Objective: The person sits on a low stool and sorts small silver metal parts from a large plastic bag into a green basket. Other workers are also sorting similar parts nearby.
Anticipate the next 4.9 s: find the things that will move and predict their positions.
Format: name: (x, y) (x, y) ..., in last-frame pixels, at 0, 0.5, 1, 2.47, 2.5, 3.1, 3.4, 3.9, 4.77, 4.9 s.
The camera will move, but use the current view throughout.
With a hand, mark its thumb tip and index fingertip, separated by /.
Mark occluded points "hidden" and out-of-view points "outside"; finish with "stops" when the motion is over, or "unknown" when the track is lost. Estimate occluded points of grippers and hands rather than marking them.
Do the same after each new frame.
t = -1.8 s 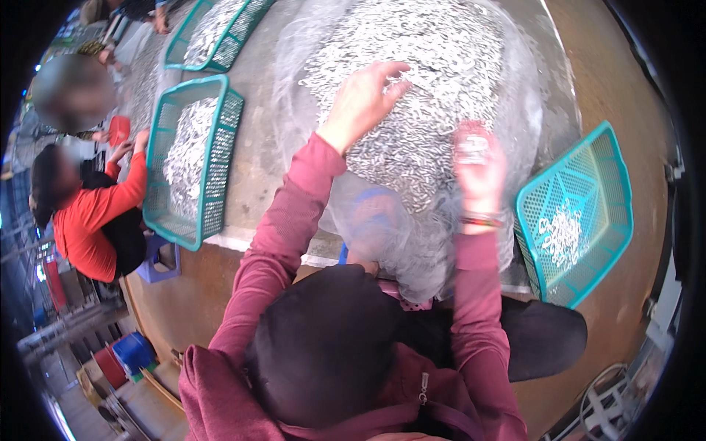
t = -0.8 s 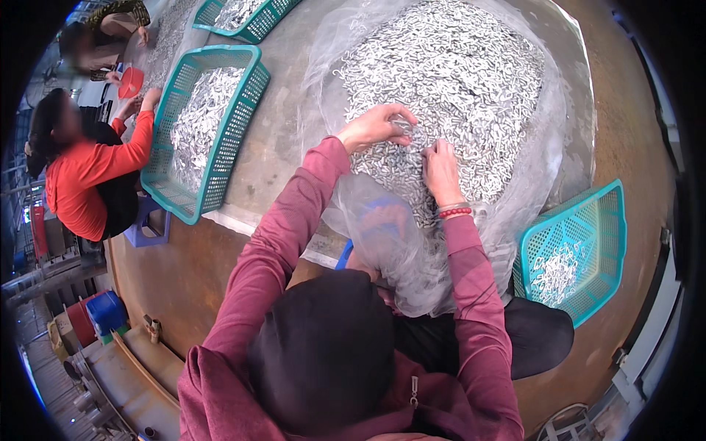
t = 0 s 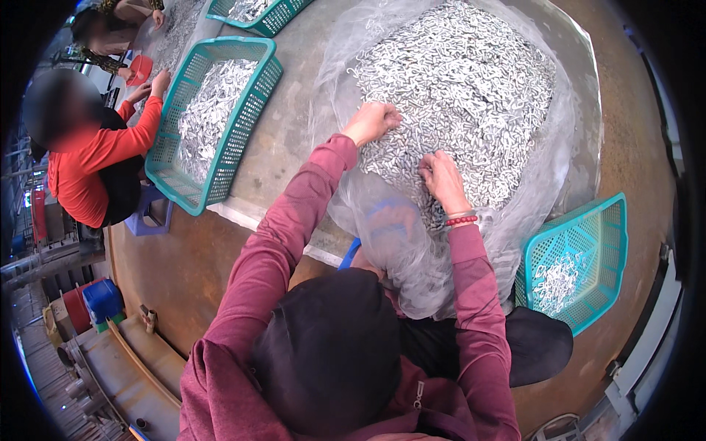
handful of small silver pieces: hidden hidden (393, 140) hidden hidden hidden (406, 119) hidden hidden hidden
left hand: (395, 125)/(397, 117) (384, 132)/(386, 122) (377, 128)/(384, 132) (421, 132)/(414, 128) (421, 129)/(413, 127) (430, 127)/(421, 125) (414, 107)/(415, 109) (461, 166)/(464, 157) (413, 136)/(415, 125) (428, 142)/(427, 132)
right hand: (424, 172)/(426, 167) (451, 145)/(447, 138) (446, 166)/(450, 165) (502, 168)/(494, 161) (502, 167)/(493, 162) (436, 153)/(435, 144) (527, 154)/(510, 148) (477, 175)/(494, 170) (458, 151)/(458, 142) (446, 161)/(450, 149)

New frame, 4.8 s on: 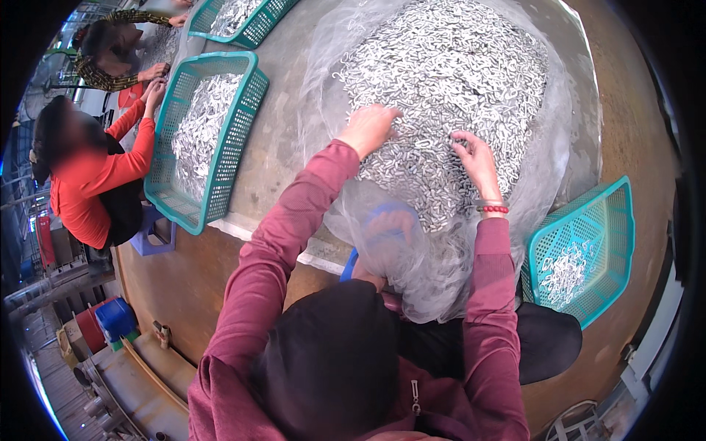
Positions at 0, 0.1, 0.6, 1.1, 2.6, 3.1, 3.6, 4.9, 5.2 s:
handful of small silver pieces: hidden hidden hidden (407, 132) hidden (501, 178) hidden hidden hidden
handful of small silver pieces: hidden hidden hidden (494, 169) (526, 196) (489, 182) hidden hidden hidden
handful of small silver pieces: hidden hidden hidden hidden hidden hidden hidden (413, 144) (450, 63)
left hand: (405, 137)/(405, 126) (421, 142)/(419, 131) (409, 137)/(392, 139) (428, 118)/(425, 124) (441, 165)/(439, 158) (511, 181)/(519, 165) (427, 217)/(432, 215) (362, 104)/(361, 95) (382, 118)/(376, 98)
right hand: (452, 148)/(453, 138) (442, 159)/(445, 146) (447, 150)/(448, 155) (498, 146)/(496, 153) (546, 178)/(540, 164) (510, 162)/(493, 148) (603, 278)/(606, 277) (413, 143)/(407, 136) (448, 76)/(434, 50)

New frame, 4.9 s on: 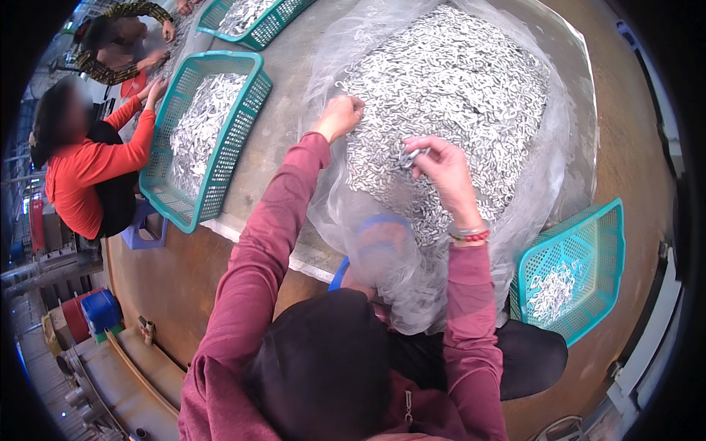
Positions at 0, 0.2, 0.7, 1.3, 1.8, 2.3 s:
handful of small silver pieces: (411, 158) (456, 83) (457, 152) hidden hidden hidden
left hand: (363, 115)/(362, 106) (381, 129)/(377, 109) (434, 135)/(432, 141) (406, 144)/(414, 127) (396, 129)/(401, 130) (408, 117)/(407, 117)
right hand: (412, 157)/(406, 150) (453, 95)/(441, 68) (472, 150)/(467, 133) (447, 144)/(445, 133) (442, 164)/(435, 157) (460, 171)/(454, 153)

